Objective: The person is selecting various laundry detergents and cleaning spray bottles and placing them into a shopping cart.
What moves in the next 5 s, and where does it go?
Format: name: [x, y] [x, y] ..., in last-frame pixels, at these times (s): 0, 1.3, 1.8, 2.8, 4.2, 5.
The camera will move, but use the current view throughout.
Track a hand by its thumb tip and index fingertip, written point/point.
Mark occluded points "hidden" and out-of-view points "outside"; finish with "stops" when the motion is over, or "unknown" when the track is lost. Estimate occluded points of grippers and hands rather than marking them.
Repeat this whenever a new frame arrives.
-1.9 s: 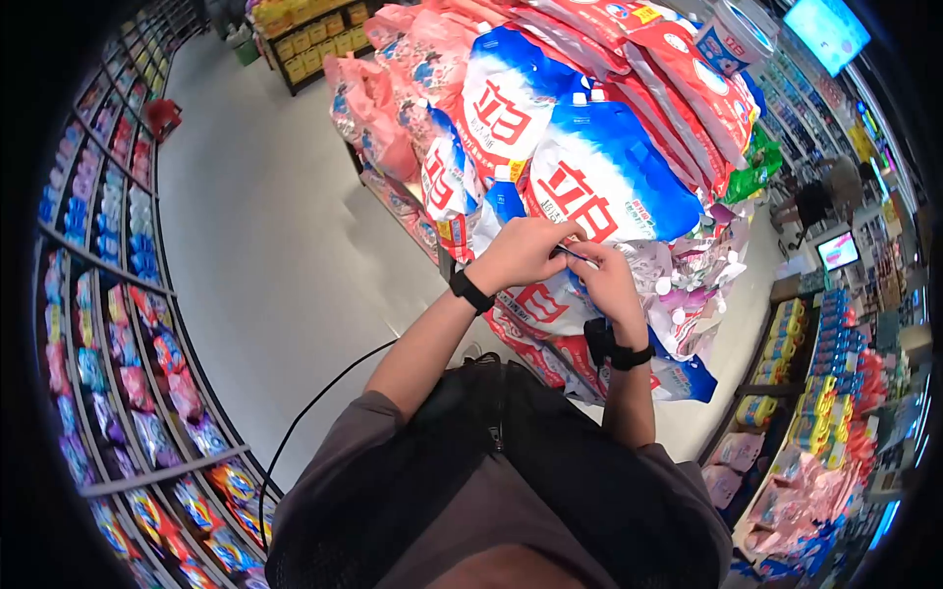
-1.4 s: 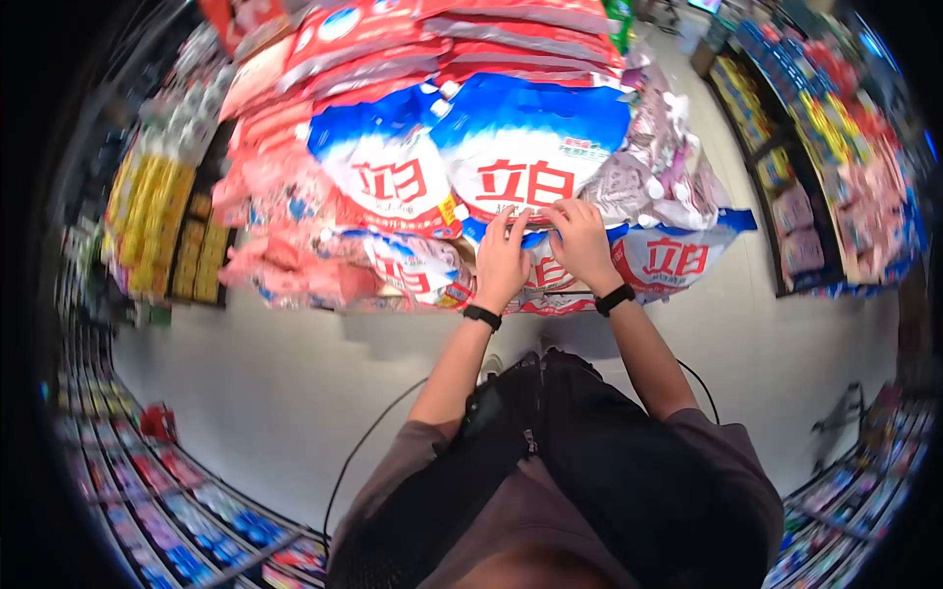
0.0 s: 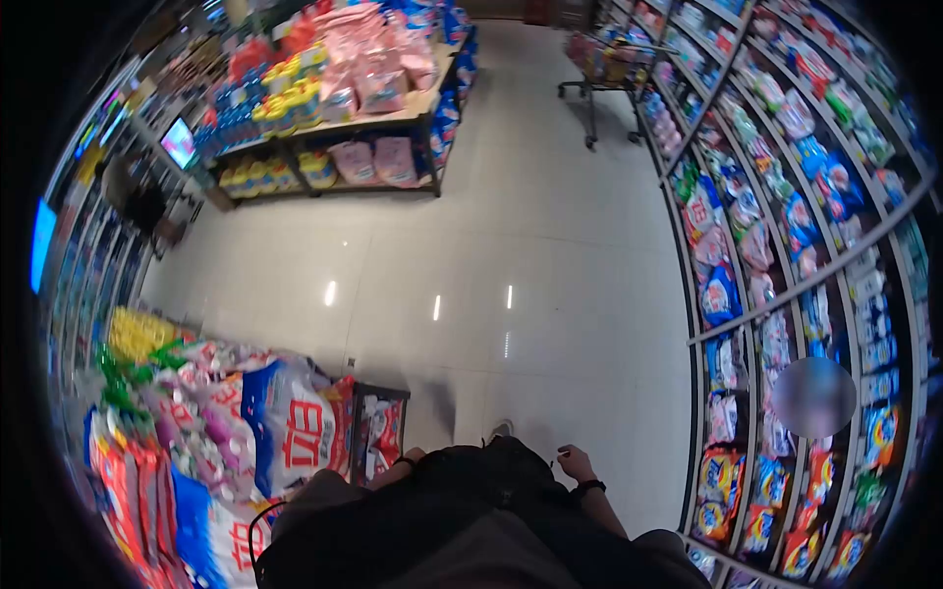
wire shopping cart: [607, 66] [607, 66] [607, 66] [642, 9] outside outside
left hand: [436, 453]/[432, 454] [600, 63]/[599, 63] [623, 21]/[623, 21] [654, 22]/[648, 23] [602, 0]/outside outside
right hand: [556, 452]/[557, 444] [651, 140]/[652, 140] [647, 35]/[647, 33] [675, 27]/[677, 27] [637, 7]/[637, 6] outside

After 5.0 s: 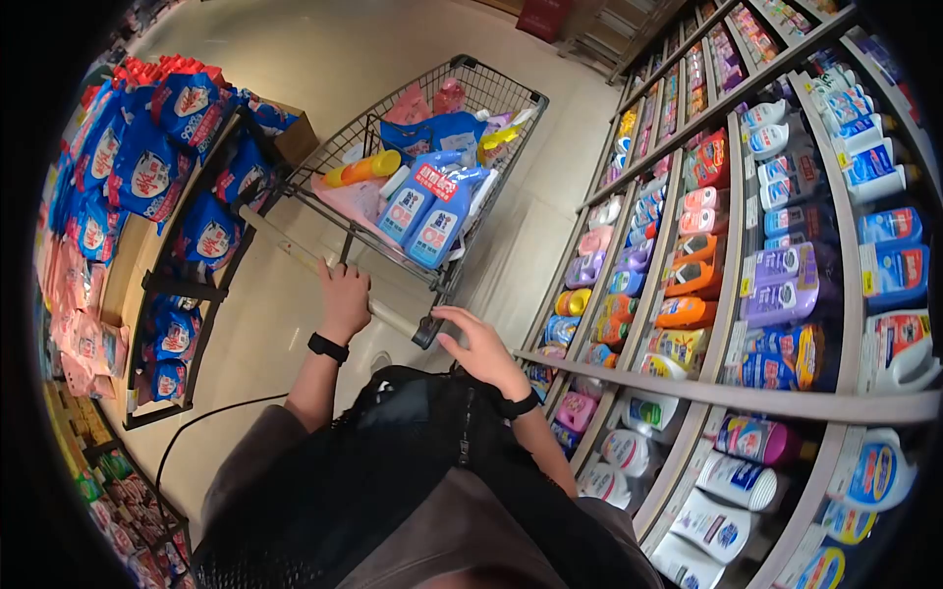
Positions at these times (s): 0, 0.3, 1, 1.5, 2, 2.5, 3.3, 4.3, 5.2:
wire shopping cart: [420, 177] [433, 157] [458, 125] [492, 72] [539, 50] [539, 50] [539, 50] [539, 50] [559, 43]
blue twin pack of cleaner bottles: [427, 206] [427, 206] [468, 157] [473, 87] [549, 62] [728, 119] [784, 185] [787, 194] [787, 194]
left hand: [362, 297]/[362, 285] [377, 266]/[386, 262] [410, 207]/[422, 206] [468, 143]/[485, 126] [570, 27]/outside [746, 77]/[760, 68] [806, 151]/[823, 138] [533, 15]/[534, 9] [490, 40]/[479, 42]
right hand: [441, 335]/[438, 310] [531, 269]/[531, 251] [502, 121]/[511, 114] [503, 62]/[520, 60] [614, 33]/[624, 16] [780, 99]/[785, 91] [831, 163]/[835, 172] [616, 56]/[635, 44] [556, 77]/[553, 72]

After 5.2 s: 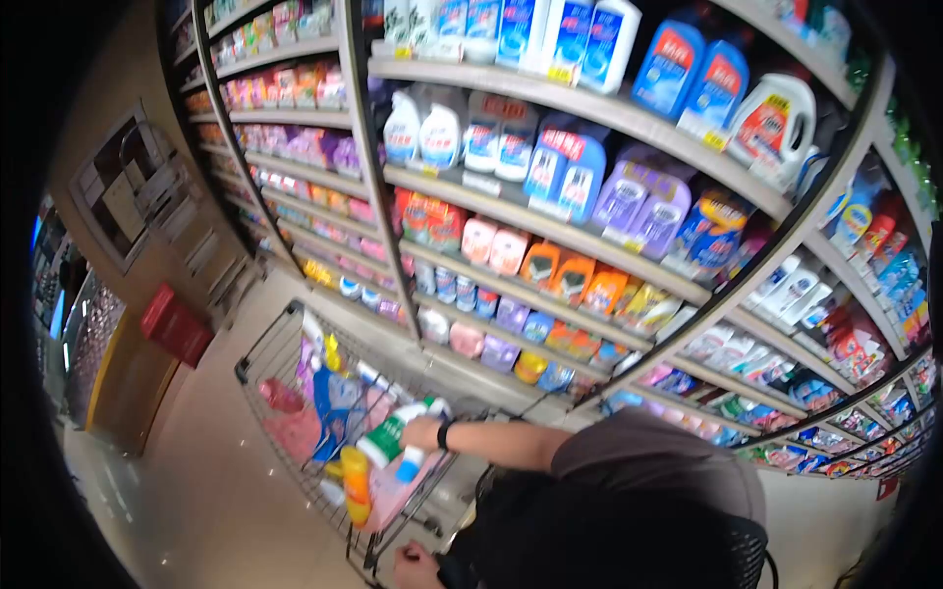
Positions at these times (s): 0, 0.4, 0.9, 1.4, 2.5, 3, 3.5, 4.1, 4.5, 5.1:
wire shopping cart: [351, 424] [353, 419] [360, 420] [358, 397] [491, 501] [535, 535] [568, 532] [596, 526] [607, 531] [618, 486]
white bottle with blue cap and purple label: [418, 446] [423, 452] [429, 450] [472, 417] [472, 417] [617, 551] [626, 550] [720, 542] [789, 483] [791, 485]
left hand: [414, 540]/[413, 548] [410, 543]/[408, 548] [419, 528]/[419, 550] [469, 527]/[436, 526] outside outside outside outside outside [836, 488]/[832, 476]
right hand: [420, 444]/[410, 445] [439, 449]/[411, 441] [440, 446]/[419, 435] [488, 475]/[474, 454] [647, 556]/[653, 550] [674, 580]/[671, 570] [661, 577]/[649, 576] [796, 542]/[794, 536] [857, 484]/[868, 448] [845, 460]/[838, 448]

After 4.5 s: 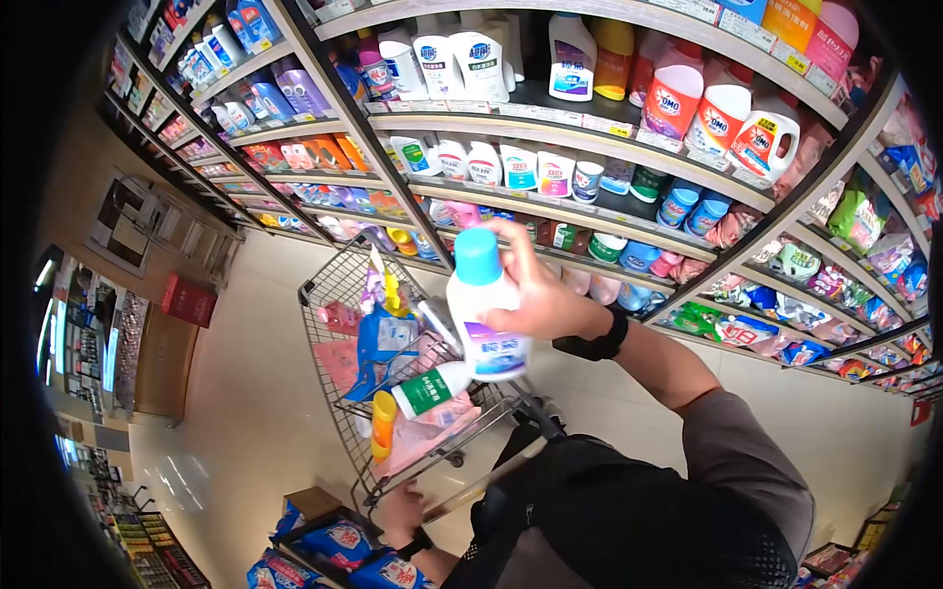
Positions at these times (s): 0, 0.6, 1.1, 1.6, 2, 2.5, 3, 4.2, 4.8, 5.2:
wire shopping cart: [398, 368] [390, 318] stops
white bottle with blue cap and purple label: [489, 312] [509, 319] [539, 243] [558, 70] [560, 78] [559, 71] [544, 75] [538, 66] stops
yellow bottle with orange label: [383, 424] [383, 424] [383, 424] [383, 424] [383, 424] [383, 424] [383, 424] [402, 362] [391, 355] [398, 330]
white bottle with blue cap and purple label: [572, 62] [572, 62] [572, 62] [572, 62] [572, 62] [591, 52] [565, 54] hidden [559, 53] [559, 53]
left hand: [431, 496]/[413, 479] [517, 330]/[504, 300] [548, 212]/[540, 170] [569, 68]/[558, 51] [574, 67]/[556, 53] [603, 82]/[545, 40] [569, 97]/[517, 60] [414, 350]/[401, 339] [406, 347]/[392, 331] [432, 304]/[395, 264]
right hand: [479, 317]/[476, 226] [492, 264]/[498, 243] [566, 198]/[557, 167] [590, 72]/[592, 47] [583, 69]/[592, 50] [593, 52]/[597, 71] [575, 72]/[583, 72] [608, 95]/[630, 106] [606, 65]/[619, 74] [621, 100]/[619, 85]

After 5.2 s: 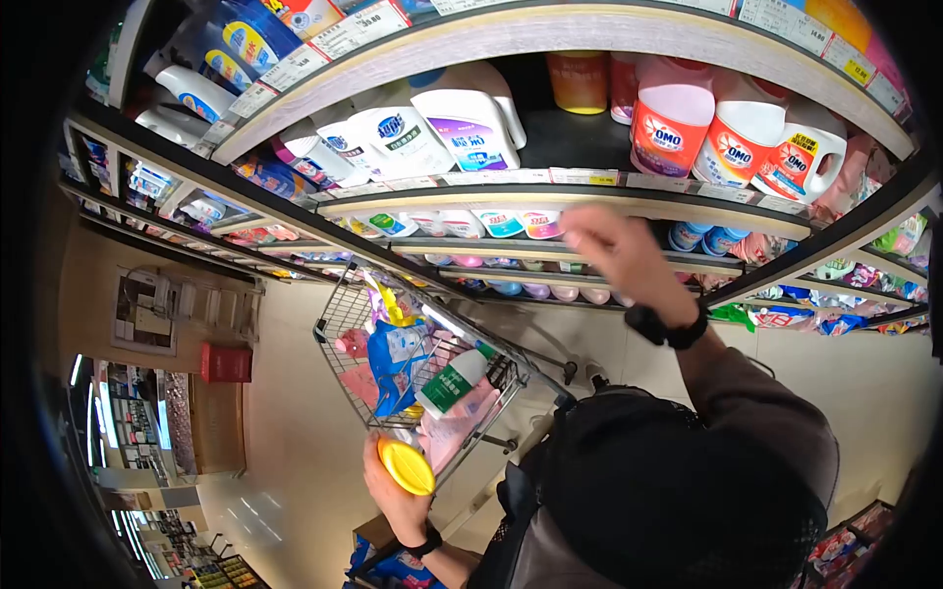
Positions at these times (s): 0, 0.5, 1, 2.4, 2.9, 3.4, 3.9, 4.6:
wire shopping cart: [415, 368] [415, 368] [415, 368] [415, 368] [415, 384] [412, 418] [417, 418] [440, 422]
yellow bottle with orange label: [405, 467] [558, 285] [569, 202] [591, 149] stops
white bottle with green cap and green label: [454, 381] [454, 381] [454, 381] [454, 381] [442, 395] [435, 426] [463, 411] [481, 412]
left hand: [423, 462]/[380, 439] [541, 360]/[570, 318] [533, 376]/[528, 343] [497, 473]/[471, 458] [408, 421]/[402, 412] [415, 452]/[412, 448] [446, 418]/[439, 405] [498, 432]/[471, 397]
right hand: [584, 217]/[582, 184] [580, 282]/[539, 295] [588, 202]/[568, 155] [527, 440]/[506, 414] [539, 433]/[528, 419] [530, 460]/[528, 458] [535, 477]/[530, 476] [559, 488]/[556, 483]

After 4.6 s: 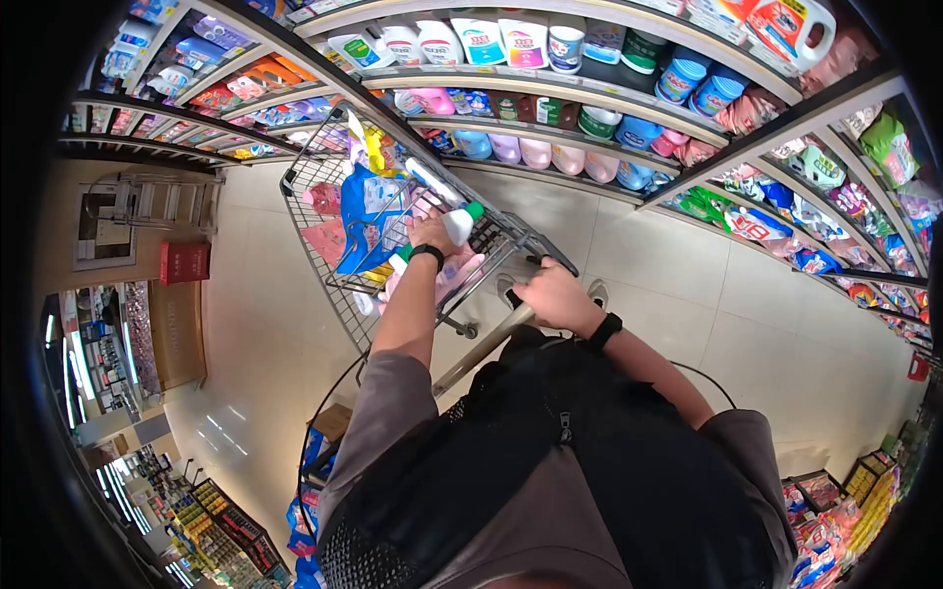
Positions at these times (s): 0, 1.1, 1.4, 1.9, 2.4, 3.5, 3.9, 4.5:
wire shopping cart: [395, 236] [420, 234] [420, 234] [420, 234] [420, 234] [420, 234] [420, 234] [416, 276]
white bottle with green cap and green label: [442, 233] [528, 208] [584, 189] [651, 70] [676, 67] [672, 102] stops
left hand: [461, 249]/[432, 210] [578, 211]/[523, 173] [613, 198]/[588, 148] [682, 81]/[654, 39] [698, 57]/[677, 36] [469, 458]/[451, 452] [429, 397]/[404, 389] [425, 397]/[409, 393]
right hand: [535, 301]/[532, 295] [578, 247]/[564, 202] [592, 212]/[589, 165] [664, 66]/[662, 41] [682, 93]/[698, 61] [544, 384]/[515, 371] [418, 385]/[400, 365] [406, 338]/[390, 321]

